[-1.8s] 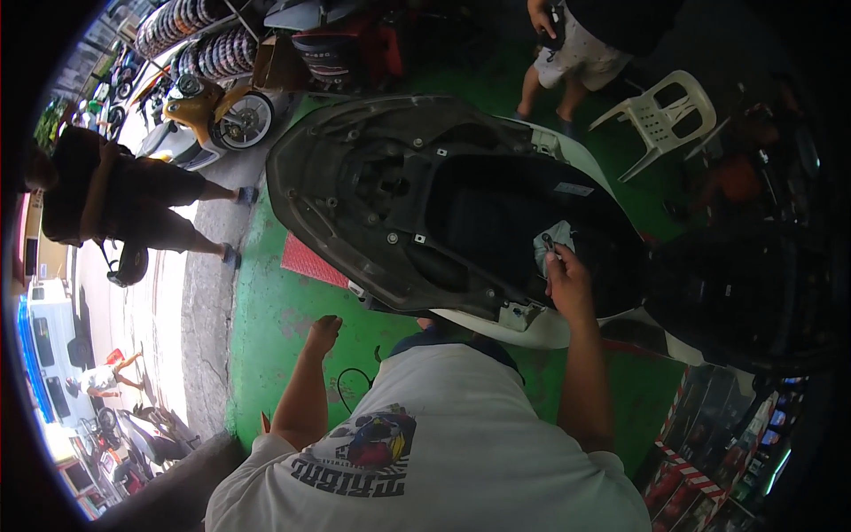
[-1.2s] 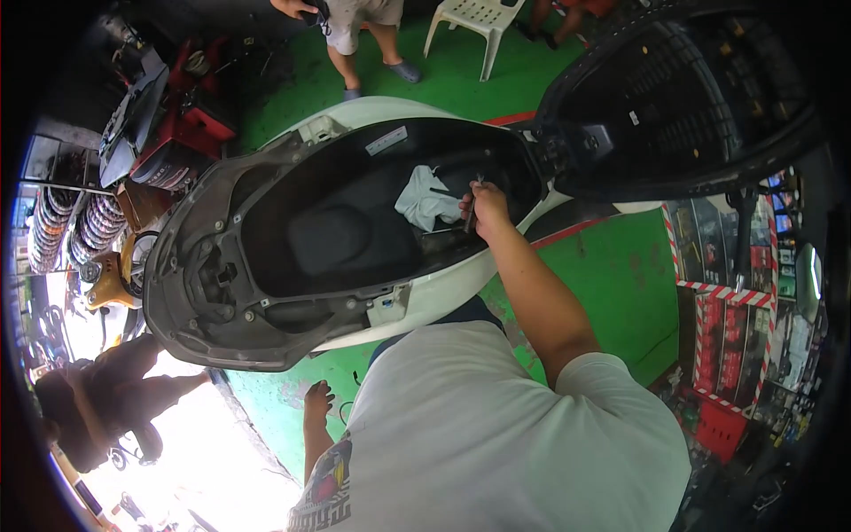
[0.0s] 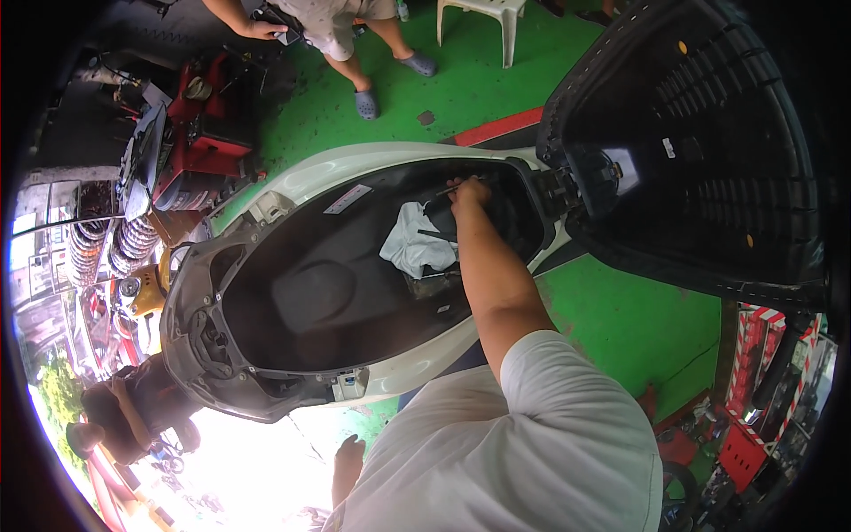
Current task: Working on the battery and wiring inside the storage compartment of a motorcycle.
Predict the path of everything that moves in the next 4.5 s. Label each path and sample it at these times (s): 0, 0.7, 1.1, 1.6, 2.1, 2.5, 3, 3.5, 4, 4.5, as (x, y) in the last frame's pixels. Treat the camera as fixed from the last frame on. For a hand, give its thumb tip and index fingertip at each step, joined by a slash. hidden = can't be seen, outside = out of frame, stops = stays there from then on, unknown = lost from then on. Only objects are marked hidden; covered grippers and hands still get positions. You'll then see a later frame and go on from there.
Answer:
metal ratchet wrench: (444, 193) (451, 190) (463, 195) (464, 196) (468, 197) (505, 214) (467, 197) (462, 188) (465, 200) (460, 196)
left hand: (365, 450)/(360, 438) (445, 198)/(440, 191) (457, 201)/(447, 199) (453, 204)/(447, 202) (460, 203)/(451, 202) (516, 241)/(508, 243) (455, 211)/(452, 206) (444, 200)/(444, 193) (461, 212)/(447, 210) (453, 204)/(438, 204)
right hand: (472, 175)/(468, 174) (471, 176)/(463, 176) (476, 181)/(472, 182) (475, 181)/(471, 183) (477, 183)/(473, 185) (494, 191)/(494, 194) (480, 183)/(474, 182) stops

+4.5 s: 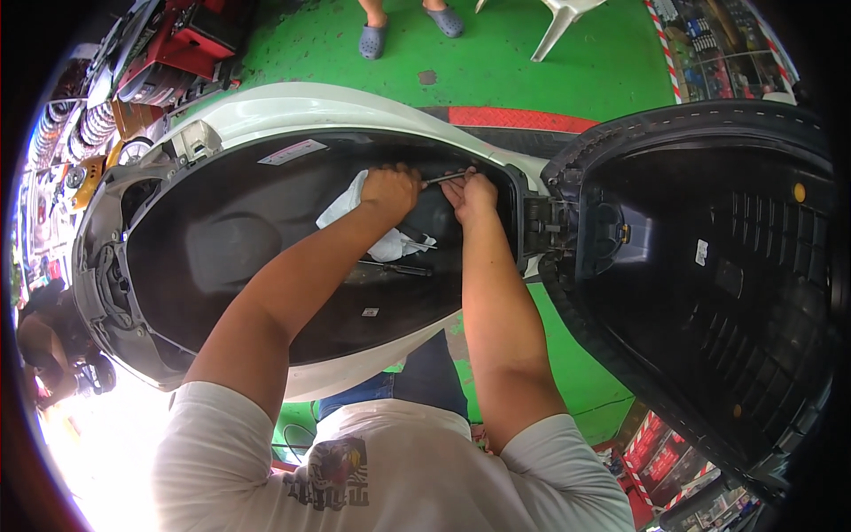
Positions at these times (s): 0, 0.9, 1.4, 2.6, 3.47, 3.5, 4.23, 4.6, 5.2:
metal ratchet wrench: (435, 180) (454, 199) (460, 199) (465, 209) (461, 207) (464, 208) (433, 180) (475, 207) (436, 180)
left hand: (423, 186)/(406, 179) (448, 216)/(433, 220) (447, 216)/(438, 218) (459, 234)/(453, 237) (450, 226)/(437, 222) (457, 234)/(445, 230) (417, 187)/(406, 185) (468, 236)/(457, 229) (417, 187)/(410, 183)
right hand: (470, 170)/(462, 168) (471, 171)/(462, 182) (477, 172)/(468, 180) (472, 175)/(473, 180) (472, 173)/(464, 178) (472, 174)/(466, 180) (472, 168)/(461, 169) (487, 172)/(482, 179) (472, 169)/(459, 169)

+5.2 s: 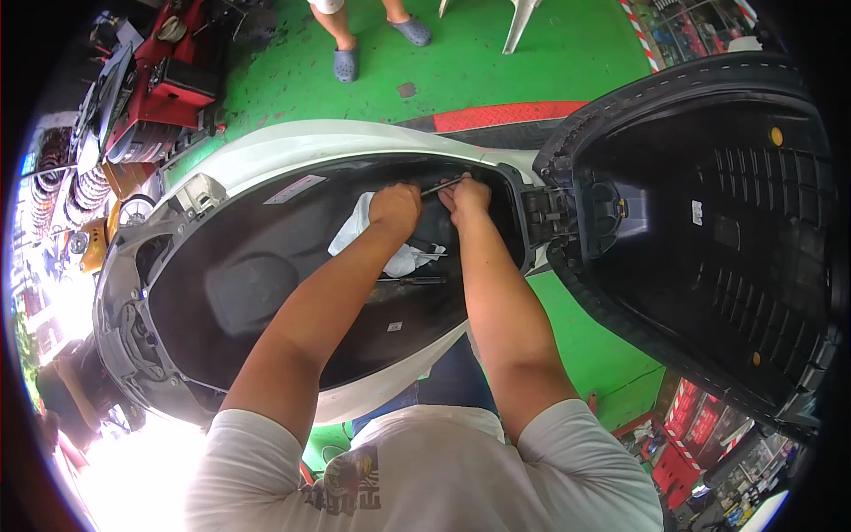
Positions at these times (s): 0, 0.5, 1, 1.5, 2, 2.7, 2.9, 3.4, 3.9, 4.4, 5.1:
metal ratchet wrench: (433, 189) (427, 178) (430, 189) (433, 196) (473, 210) (439, 197) (472, 210) (458, 212) (436, 228) hidden hidden
left hand: (417, 199)/(409, 197) (410, 185)/(403, 184) (420, 195)/(408, 185) (425, 207)/(412, 206) (472, 237)/(466, 228) (426, 218)/(420, 206) (474, 241)/(469, 233) (442, 232)/(437, 221) (436, 231)/(422, 216) (241, 360)/(228, 349) (225, 371)/(219, 364)
right hand: (465, 171)/(454, 174) (465, 174)/(455, 168) (469, 175)/(459, 172) (462, 170)/(451, 175) (481, 176)/(477, 182) (463, 172)/(453, 176) (474, 170)/(472, 177) (490, 183)/(479, 190) (479, 179)/(487, 186) (477, 170)/(490, 177) (471, 181)/(485, 181)

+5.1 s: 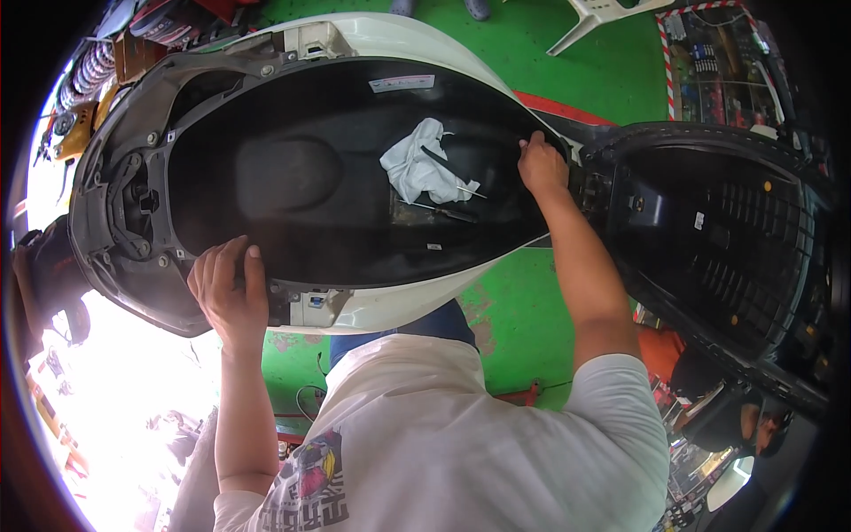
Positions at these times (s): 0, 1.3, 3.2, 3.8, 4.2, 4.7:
right hand: (526, 143)/(535, 147) (534, 128)/(528, 134) (540, 139)/(542, 153) (528, 129)/(522, 135) (529, 150)/(532, 153) (527, 139)/(529, 152)

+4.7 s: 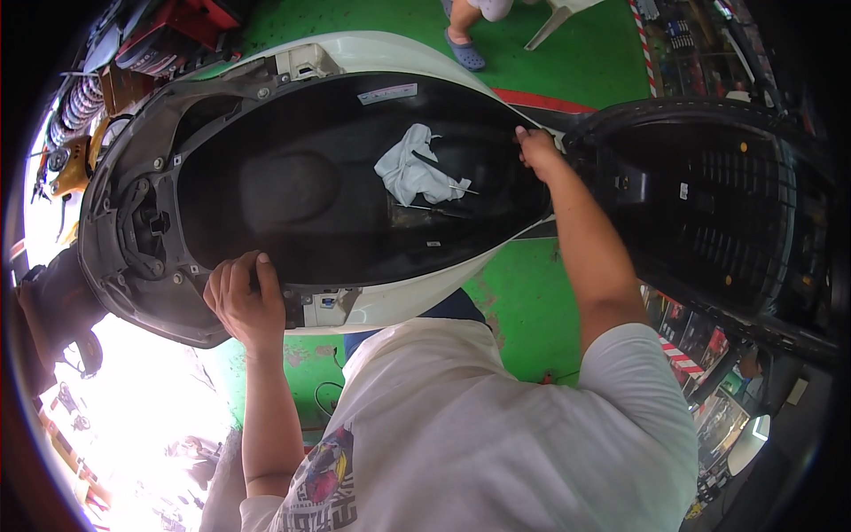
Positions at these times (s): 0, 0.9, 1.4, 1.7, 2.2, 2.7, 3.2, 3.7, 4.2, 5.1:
right hand: (512, 135)/(515, 147) (522, 126)/(521, 134) (517, 134)/(529, 141) (522, 141)/(529, 138) (509, 132)/(522, 127) (509, 131)/(522, 131) (520, 133)/(519, 132) (514, 123)/(508, 129) (518, 128)/(512, 138) (515, 124)/(512, 135)

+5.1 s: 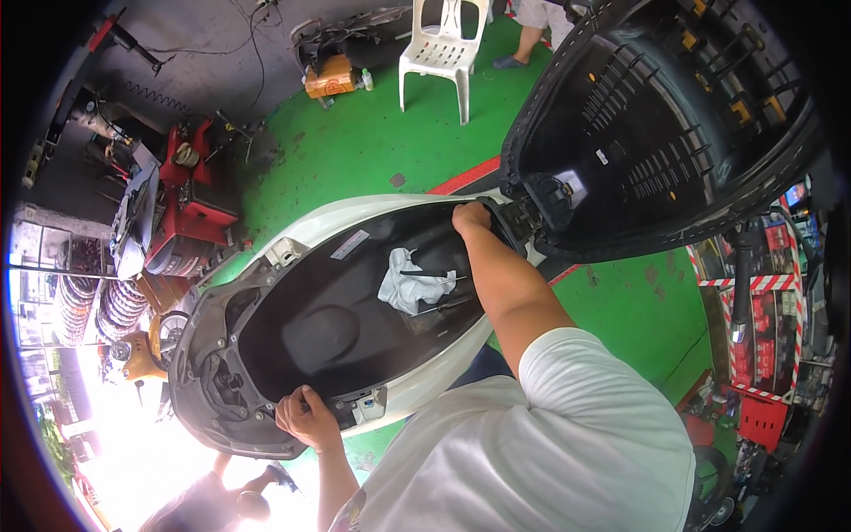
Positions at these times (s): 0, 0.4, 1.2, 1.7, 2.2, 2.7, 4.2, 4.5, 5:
metal ratchet wrench: hidden hidden hidden hidden hidden hidden (451, 245) (437, 243) (431, 235)
right hand: (465, 205)/(471, 214) (458, 209)/(466, 212) (461, 205)/(463, 213) (469, 209)/(467, 215) (482, 202)/(477, 213) (484, 202)/(477, 211) (464, 222)/(459, 224) (460, 220)/(458, 221) (456, 220)/(449, 221)

